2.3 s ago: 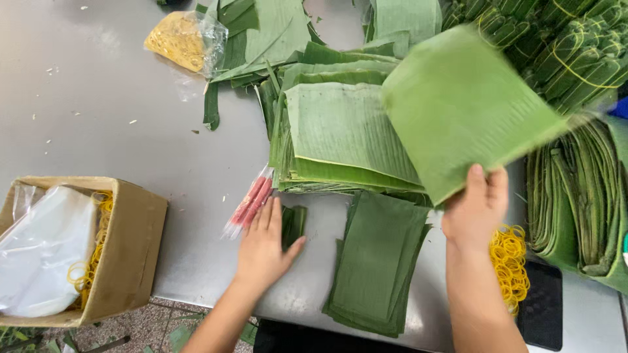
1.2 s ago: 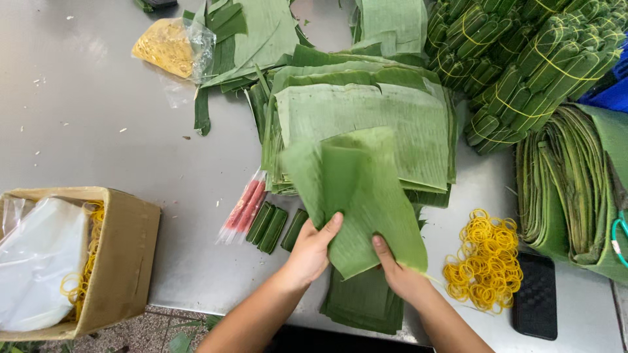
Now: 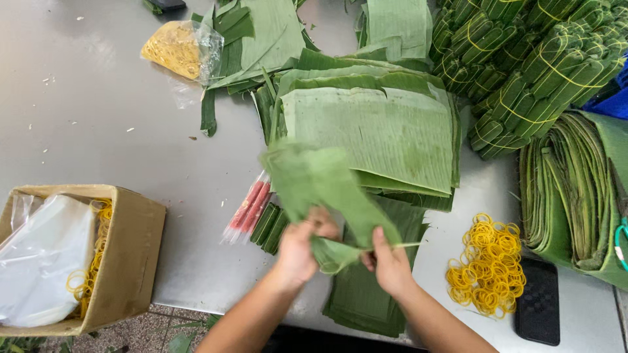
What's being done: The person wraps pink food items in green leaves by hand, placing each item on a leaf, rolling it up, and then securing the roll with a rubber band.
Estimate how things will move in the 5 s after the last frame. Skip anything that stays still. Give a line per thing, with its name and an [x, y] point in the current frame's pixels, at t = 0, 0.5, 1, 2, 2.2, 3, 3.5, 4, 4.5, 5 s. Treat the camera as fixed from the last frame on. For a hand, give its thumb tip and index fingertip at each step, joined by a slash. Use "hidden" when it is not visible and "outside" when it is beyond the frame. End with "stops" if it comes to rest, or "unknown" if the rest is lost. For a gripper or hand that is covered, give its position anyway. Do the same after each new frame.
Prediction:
light green banana leaf: [326, 201] [202, 210] [360, 270] [376, 243] [373, 244] [377, 242] [377, 235] [379, 224] [370, 258] [370, 264]
pink food stick in plastic: hidden hidden hidden [260, 192] [316, 228] [368, 259] [363, 257] [357, 256] [352, 254] hidden
dark green leaf wrapper: [369, 286] [369, 286] [369, 286] [369, 286] [369, 286] [369, 286] [369, 286] [369, 286] [394, 249] [396, 255]
left hand: [310, 213]/[316, 208] [250, 247]/[250, 231] [359, 260]/[370, 263] [256, 195]/[250, 191] [316, 233]/[317, 222] [353, 251]/[347, 251] [369, 251]/[368, 243] [370, 240]/[373, 228] [350, 310]/[364, 291] [356, 300]/[365, 286]
right hand: [383, 226]/[369, 243] [383, 192]/[356, 188] [365, 307]/[360, 275] [359, 280]/[357, 258] [368, 272]/[367, 246] [386, 267]/[393, 270] [382, 262]/[381, 248] [387, 252]/[382, 234] [382, 273]/[379, 254] [376, 304]/[376, 260]

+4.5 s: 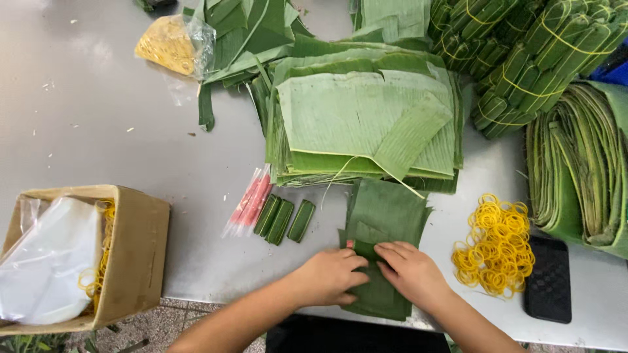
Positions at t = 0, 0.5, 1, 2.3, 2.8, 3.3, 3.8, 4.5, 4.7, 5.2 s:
dark green leaf wrapper: [381, 240] [380, 247] [375, 231] [380, 207] [372, 234] [366, 253] [381, 242] [436, 268] [430, 269] [443, 261]
left hand: [349, 300]/[362, 280] [354, 290]/[363, 276] [366, 237]/[363, 231] [372, 219]/[373, 199] [384, 242]/[381, 228] [375, 254]/[381, 229] [389, 256]/[395, 218] [386, 265]/[401, 241] [379, 255]/[405, 260] [384, 294]/[413, 247]
right hand: [381, 262]/[378, 244] [375, 293]/[374, 249] [383, 253]/[381, 237] [382, 221]/[384, 201] [386, 242]/[383, 217] [364, 290]/[360, 240] [377, 281]/[387, 233] [388, 272]/[386, 250] [389, 266]/[385, 249] [416, 254]/[406, 242]

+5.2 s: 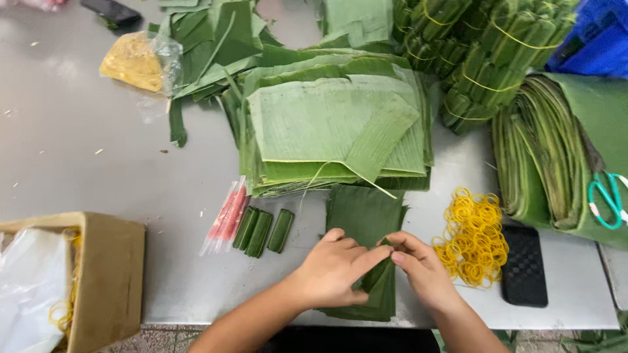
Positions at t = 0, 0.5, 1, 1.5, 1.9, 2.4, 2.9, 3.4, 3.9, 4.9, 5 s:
narrow pale leaf strip: [381, 138] [381, 138] [381, 138] [381, 138] [381, 138] [381, 138] [381, 138] [381, 138] [357, 154] [264, 207] [272, 211]
dark green leaf wrapper: [379, 265] [397, 276] [387, 277] [363, 270] [329, 255] [291, 247] [323, 265] [293, 292] [210, 256] [207, 263] [206, 263]
yellow rubber band: hidden hidden [476, 216] [380, 255] [345, 245] [341, 246] [346, 256] [321, 275] [270, 235] hidden hidden
left hand: [363, 295]/[385, 245] [382, 309]/[384, 246] [373, 308]/[372, 240] [358, 301]/[376, 236] [352, 278]/[336, 214] [322, 255]/[328, 213] [352, 282]/[334, 223] [320, 320]/[335, 244] [268, 259]/[253, 209] [259, 206]/[267, 191] [266, 207]/[277, 194]
right hand: [391, 252]/[381, 240] [398, 250]/[379, 249] [476, 220]/[477, 214] [391, 246]/[381, 246] [362, 292]/[364, 287] [357, 305]/[352, 278] [357, 268]/[343, 242] [352, 250]/[339, 254] [351, 206]/[341, 197] [340, 167]/[348, 133] [336, 161]/[340, 134]

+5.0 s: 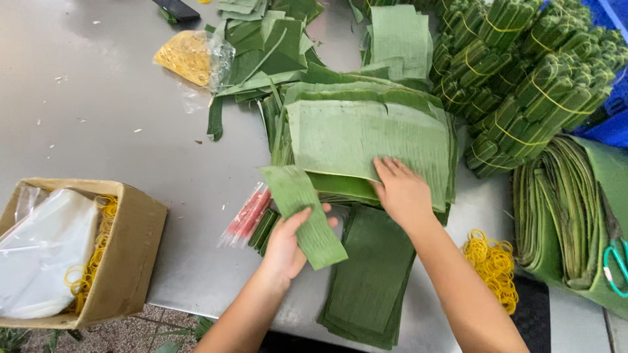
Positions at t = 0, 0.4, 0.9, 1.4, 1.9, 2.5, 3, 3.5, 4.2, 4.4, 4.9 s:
narrow pale leaf strip: [303, 216] [332, 222] hidden hidden hidden hidden hidden hidden hidden hidden hidden
large banana leaf with pale underside: [369, 142] [380, 146] [337, 186] [390, 172] [368, 182] [108, 204] [209, 173] [335, 204] [371, 219] [235, 196] [350, 255]
narrow bright green leaf strip: hidden hidden hidden hidden hidden hidden hidden hidden hidden [548, 173] [392, 142]
left hand: [304, 210]/[314, 200] [316, 205]/[338, 200] [324, 201]/[336, 196] [303, 200]/[309, 202] [324, 207]/[336, 202] [127, 204]/[142, 179] [229, 197]/[232, 182] [325, 221]/[335, 215] [342, 221]/[349, 228] [244, 193]/[258, 186] [346, 263]/[362, 249]
right hand: [374, 179]/[383, 155] [461, 165]/[438, 151] [393, 210]/[400, 190] [413, 204]/[406, 193] [378, 215]/[378, 210] [405, 174]/[393, 169] [395, 179]/[390, 176] [412, 150]/[412, 146] [391, 243]/[382, 233] [482, 209]/[463, 225] [391, 209]/[387, 192]

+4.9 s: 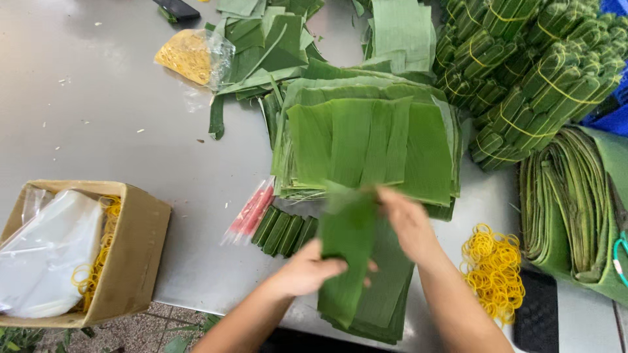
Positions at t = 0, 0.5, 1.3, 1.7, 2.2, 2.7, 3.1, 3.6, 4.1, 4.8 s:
large banana leaf with pale underside: [346, 253] [368, 266] [374, 241] [372, 245] [376, 248] [378, 241] [380, 239] [375, 237] [370, 259] [368, 258]
pink food stick in plastic: hidden [245, 207] [247, 203] [297, 228] [372, 262] [376, 263] [371, 250] [365, 235] [355, 261] [354, 261]
left hand: [342, 261]/[358, 247] [369, 264]/[379, 263] [247, 201]/[240, 198] [300, 232]/[301, 215] [353, 251]/[346, 256] [367, 271]/[369, 258] [371, 260]/[373, 248] [344, 308]/[363, 287] [347, 310]/[358, 295] [330, 295]/[348, 293]
right hand: [387, 205]/[382, 187] [369, 306]/[370, 272] [367, 274]/[358, 254] [364, 277]/[363, 251] [392, 270]/[395, 284] [380, 278]/[382, 261] [383, 264]/[387, 249] [384, 258]/[386, 241] [381, 320]/[379, 266] [387, 327]/[376, 266]

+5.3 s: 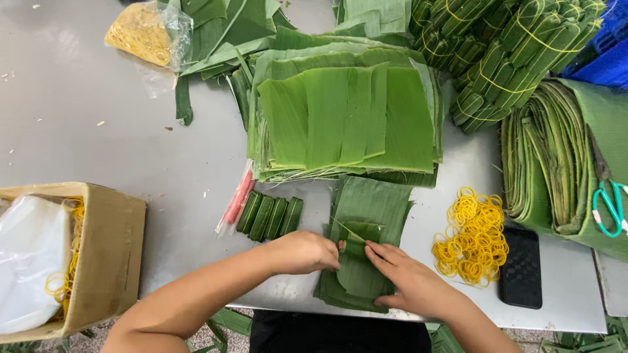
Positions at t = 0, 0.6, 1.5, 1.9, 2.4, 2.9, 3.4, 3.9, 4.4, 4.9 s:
dark green leaf wrapper: [363, 250] [366, 230] [370, 219] [374, 204] [376, 232] [385, 237] [383, 231] [394, 263] [404, 248] [401, 252]
left hand: [329, 271]/[335, 270] [361, 234]/[355, 224] [361, 227]/[364, 216] [363, 213]/[364, 192] [381, 237]/[387, 219] [376, 254]/[380, 207] [371, 246]/[376, 211] [371, 265]/[390, 239] [379, 246]/[390, 261] [385, 285]/[379, 223]
right hand: [379, 307]/[364, 247] [371, 254]/[375, 236] [373, 229]/[375, 216] [376, 215]/[378, 197] [385, 230]/[380, 206] [373, 272]/[377, 216] [374, 249]/[376, 218] [378, 276]/[372, 256] [386, 254]/[384, 237] [404, 239]/[396, 227]

